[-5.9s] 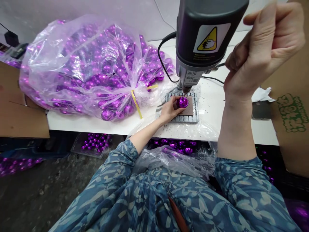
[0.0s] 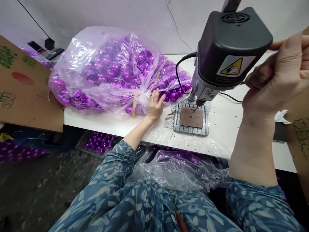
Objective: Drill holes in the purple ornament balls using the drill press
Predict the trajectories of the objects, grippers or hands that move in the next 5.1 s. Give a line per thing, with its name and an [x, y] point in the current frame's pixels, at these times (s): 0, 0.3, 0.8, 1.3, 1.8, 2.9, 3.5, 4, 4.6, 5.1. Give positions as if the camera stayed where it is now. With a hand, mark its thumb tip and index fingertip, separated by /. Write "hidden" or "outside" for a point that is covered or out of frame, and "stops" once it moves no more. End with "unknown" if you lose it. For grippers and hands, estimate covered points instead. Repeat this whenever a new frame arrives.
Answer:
drill press feed lever: [243, 82] [243, 82] [242, 84] [241, 85] [241, 85] [234, 92] [232, 93] [236, 90] [239, 87] [239, 88]
purple ornament ball: hidden [173, 94] [174, 102] [186, 107] [193, 113] [193, 114] [193, 114] [192, 114] hidden hidden
purple ornament ball: hidden hidden hidden [167, 99] [167, 99] [167, 99] [167, 99] [167, 99] [166, 98] [182, 107]
left hand: [164, 101]/[167, 96] [178, 98]/[179, 94] [170, 96]/[172, 97] [187, 107]/[184, 103] [194, 117]/[190, 108] [195, 120]/[192, 110] [195, 120]/[192, 110] [194, 120]/[191, 110] [172, 101]/[174, 99] [181, 106]/[182, 100]
right hand: outside/[269, 49] outside/[270, 50] outside/[268, 50] [302, 39]/[268, 52] [301, 40]/[270, 49] [274, 83]/[254, 84] [267, 102]/[244, 98] [284, 72]/[256, 76] [301, 50]/[264, 60] [301, 53]/[261, 63]

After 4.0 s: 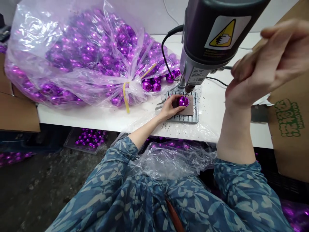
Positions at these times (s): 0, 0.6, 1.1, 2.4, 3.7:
drill press feed lever: [228, 68] [231, 64] [231, 64] [231, 66] [225, 74]
purple ornament ball: [156, 87] [155, 85] [172, 94] [184, 101] [184, 102]
left hand: [186, 107]/[182, 97] [163, 89]/[165, 86] [172, 93]/[172, 87] [184, 107]/[182, 96] [184, 108]/[182, 97]
right hand: [285, 37]/[250, 49] outside/[261, 27] outside/[257, 31] [299, 14]/[257, 32] [253, 83]/[232, 79]

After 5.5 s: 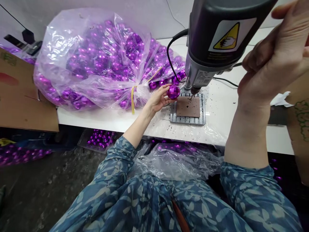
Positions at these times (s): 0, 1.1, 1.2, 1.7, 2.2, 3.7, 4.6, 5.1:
drill press feed lever: hidden [240, 65] [240, 66] [235, 71] [232, 75] [238, 67] [237, 68] [236, 69]
purple ornament ball: [173, 92] [189, 103] [191, 104] [191, 103] [191, 104] hidden hidden hidden
purple ornament ball: [163, 82] [163, 82] [163, 82] [163, 82] [163, 82] [164, 82] [190, 102] [190, 103]
left hand: [171, 85]/[171, 86] [189, 109]/[188, 97] [190, 110]/[189, 98] [192, 111]/[188, 99] [192, 110]/[188, 99] [172, 82]/[168, 80] [189, 107]/[187, 97] [190, 110]/[189, 99]

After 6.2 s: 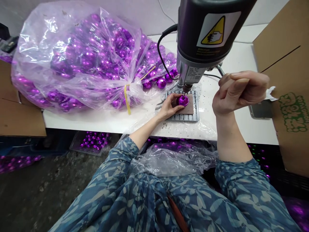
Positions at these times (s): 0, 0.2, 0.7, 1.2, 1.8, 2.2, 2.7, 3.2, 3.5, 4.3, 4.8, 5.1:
drill press feed lever: [221, 71] [220, 72] [228, 59] [228, 58] [227, 59] [227, 60] [223, 65] [221, 70] [221, 70] [228, 59] stops
purple ornament ball: [183, 101] [183, 100] [181, 112] hidden hidden hidden hidden hidden hidden hidden hidden hidden
purple ornament ball: [161, 82] [161, 82] [161, 82] [160, 82] [178, 93] [182, 99] [183, 100] [183, 100] [183, 100] [191, 161] hidden hidden
purple ornament ball: hidden hidden hidden hidden [158, 80] [158, 80] [158, 80] [158, 80] [158, 80] [158, 80] [164, 85] [173, 96]
left hand: [185, 107]/[182, 96] [185, 107]/[182, 96] [184, 121]/[179, 109] [169, 84]/[168, 82] [180, 95]/[174, 90] [183, 106]/[179, 95] [184, 107]/[182, 96] [184, 107]/[182, 96] [184, 107]/[182, 96] [171, 99]/[168, 103] [170, 86]/[166, 80] [176, 98]/[173, 90]
right hand: [246, 80]/[228, 76] [239, 84]/[224, 79] outside/[254, 7] outside/[255, 9] outside/[259, 6] outside/[257, 9] [270, 32]/[244, 43] [255, 72]/[237, 73] [247, 81]/[230, 80] outside/[255, 9] outside/[256, 13] outside/[255, 10]

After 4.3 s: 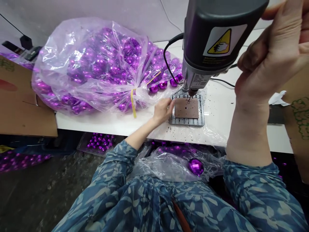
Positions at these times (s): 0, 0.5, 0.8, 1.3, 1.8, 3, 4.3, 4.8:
drill press feed lever: [234, 66] [234, 66] [233, 67] [234, 68] [234, 68] [229, 74] [234, 67] [234, 66]
purple ornament ball: [163, 85] [169, 89] [177, 100] [184, 103] [184, 103] [188, 105] [181, 136] hidden
left hand: [175, 103]/[173, 107] [175, 90]/[171, 84] [181, 102]/[178, 95] [186, 107]/[182, 98] [187, 108]/[182, 98] [190, 111]/[187, 99] [180, 138]/[182, 129] [166, 89]/[164, 85]
right hand: outside/[261, 19] outside/[262, 23] outside/[262, 20] [308, 2]/[263, 24] outside/[269, 25] [272, 63]/[248, 65] outside/[264, 20] outside/[260, 22]

